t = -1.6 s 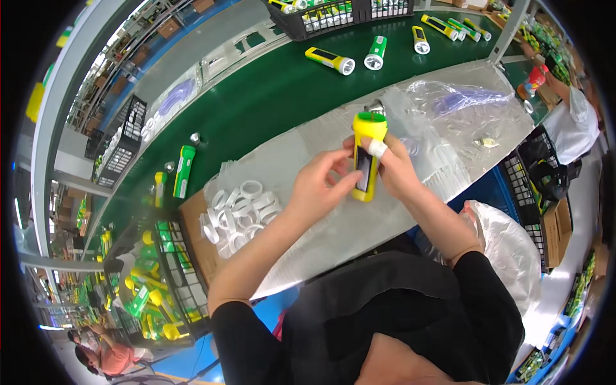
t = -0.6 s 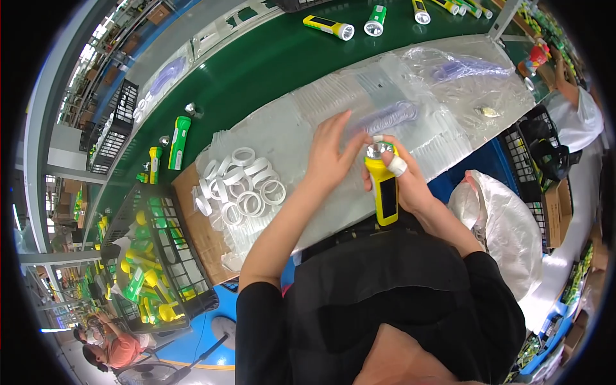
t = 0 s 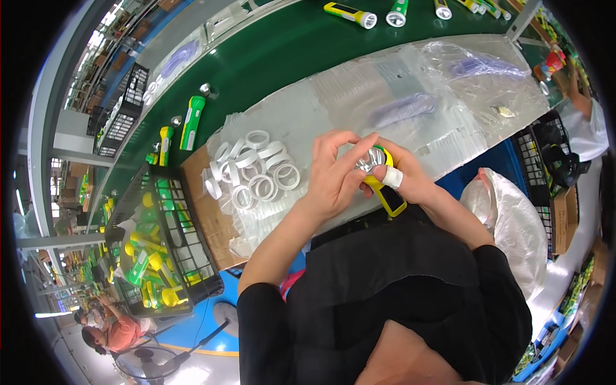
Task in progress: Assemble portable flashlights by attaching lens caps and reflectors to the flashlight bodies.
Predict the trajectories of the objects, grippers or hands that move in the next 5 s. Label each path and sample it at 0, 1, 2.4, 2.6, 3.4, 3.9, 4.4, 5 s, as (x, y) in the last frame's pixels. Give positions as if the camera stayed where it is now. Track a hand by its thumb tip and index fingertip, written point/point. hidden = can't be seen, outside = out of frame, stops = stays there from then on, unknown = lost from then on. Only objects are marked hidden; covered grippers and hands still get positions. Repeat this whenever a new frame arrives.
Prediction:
yellow and green flashlight: (384, 181) (350, 135) (346, 130) (350, 129) (354, 126) (356, 129) (351, 123) (334, 69)
white lens cap ring: hidden (305, 126) (345, 99) (357, 96) (355, 89) (360, 91) (358, 81) hidden
left hand: (359, 167)/(372, 137) (299, 114)/(304, 124) (353, 131)/(341, 102) (364, 122)/(351, 98) (366, 109)/(353, 89) (368, 113)/(356, 93) (369, 110)/(357, 88) (345, 86)/(328, 54)
right hand: (371, 168)/(356, 150) (343, 117)/(332, 98) (361, 120)/(350, 85) (376, 110)/(356, 91) (356, 87)/(372, 67) (356, 107)/(370, 79) (351, 97)/(360, 73) (339, 50)/(340, 45)

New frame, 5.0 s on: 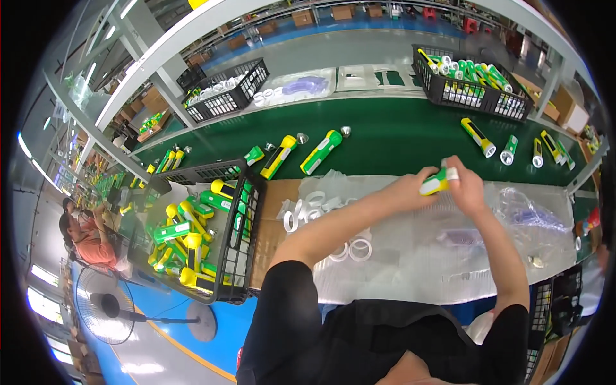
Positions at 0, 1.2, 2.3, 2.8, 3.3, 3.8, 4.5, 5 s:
yellow and green flashlight: (433, 184) (483, 155) stops
green and yellow flashlight: (321, 152) (434, 249) (448, 291) (455, 290) (428, 288) (424, 234) (431, 239) (437, 249)
white lens cap ring: (353, 206) (353, 206) (353, 206) (353, 206) (353, 206) (353, 206) (420, 213) (446, 224)
left hand: (437, 203)/(435, 169) (410, 203)/(403, 182) (442, 245)/(448, 229) (438, 256)/(452, 235) (422, 262)/(436, 252) (350, 216)/(349, 207) (415, 233)/(417, 217) (440, 245)/(442, 225)
right hand: (448, 174)/(448, 168) (440, 211)/(428, 208) (453, 261)/(442, 250) (455, 264)/(441, 253) (422, 262)/(411, 250) (412, 218)/(412, 202) (429, 218)/(423, 189) (451, 238)/(448, 217)

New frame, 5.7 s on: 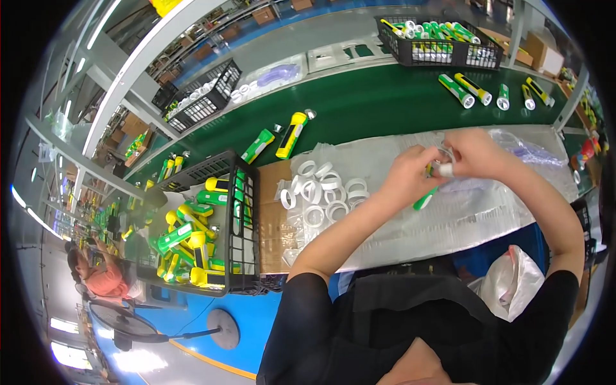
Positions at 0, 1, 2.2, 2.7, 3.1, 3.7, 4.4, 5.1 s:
green and yellow flashlight: (428, 187) (425, 181) (461, 92) stops
yellow and green flashlight: (292, 135) (292, 135) (435, 197) (437, 238) (461, 227) (441, 230) (430, 196) (416, 190)
white lens cap ring: (442, 161) (454, 168) (469, 103) stops
left hand: (443, 180)/(439, 160) (442, 196)/(441, 173) (411, 155)/(403, 146) (436, 201)/(446, 198) (439, 187)/(435, 163) (427, 210)/(439, 188) (376, 215)/(362, 192) (412, 183)/(408, 167)
right hand: (440, 170)/(449, 150) (441, 163)/(438, 147) (438, 177)/(421, 168) (428, 216)/(419, 204) (466, 199)/(453, 190) (442, 208)/(425, 198) (432, 174)/(416, 161) (407, 179)/(407, 156)

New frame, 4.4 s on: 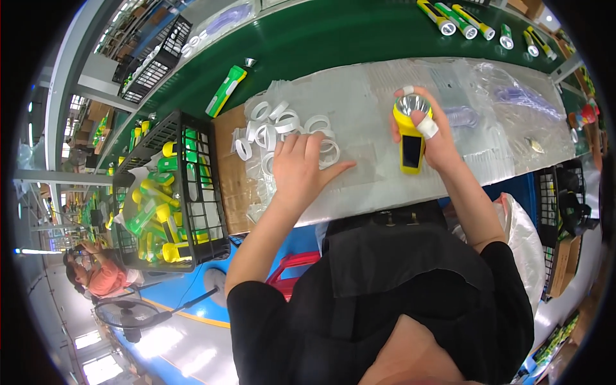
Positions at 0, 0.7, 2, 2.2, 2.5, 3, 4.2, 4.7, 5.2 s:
yellow and green flashlight: (412, 137) (403, 126) (413, 145) (416, 139) (414, 133) (418, 138) (412, 145) (412, 139) (411, 139)
white lens cap ring: hidden (396, 90) (427, 103) (431, 100) (424, 96) (429, 99) (420, 100) (421, 96) (427, 100)
left hand: (347, 158)/(327, 132) (389, 120)/(383, 99) (426, 130)/(422, 105) (428, 130)/(427, 106) (426, 120)/(422, 94) (427, 124)/(427, 101) (428, 122)/(428, 100) (427, 120)/(424, 96) (426, 122)/(423, 86)
right hand: (414, 109)/(393, 92) (383, 113)/(382, 86) (442, 114)/(432, 99) (438, 110)/(430, 91) (424, 103)/(439, 79) (426, 122)/(431, 91) (424, 112)/(427, 88) (424, 112)/(433, 88) (423, 113)/(424, 91)

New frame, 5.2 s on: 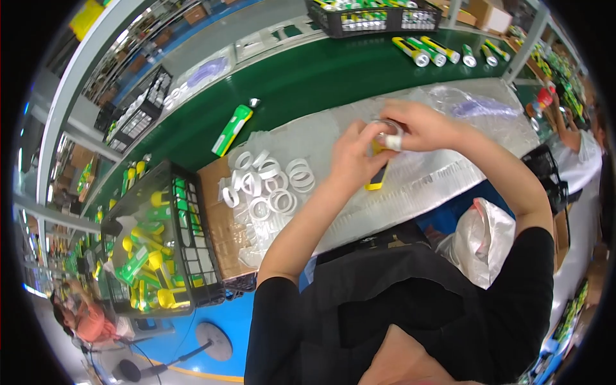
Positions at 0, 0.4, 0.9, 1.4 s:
yellow and green flashlight: (379, 167) (376, 153) (385, 54) (400, 47)
green and yellow flashlight: (232, 130) (232, 130) (242, 113) (346, 88)
white lens cap ring: (389, 133) (408, 136) (398, 59) (410, 57)
left hand: (392, 153)/(385, 122) (397, 171)/(392, 145) (253, 124)/(242, 100) (334, 115)/(322, 83)
right hand: (388, 145)/(387, 126) (392, 133)/(382, 116) (393, 61)/(402, 54) (344, 100)/(345, 94)

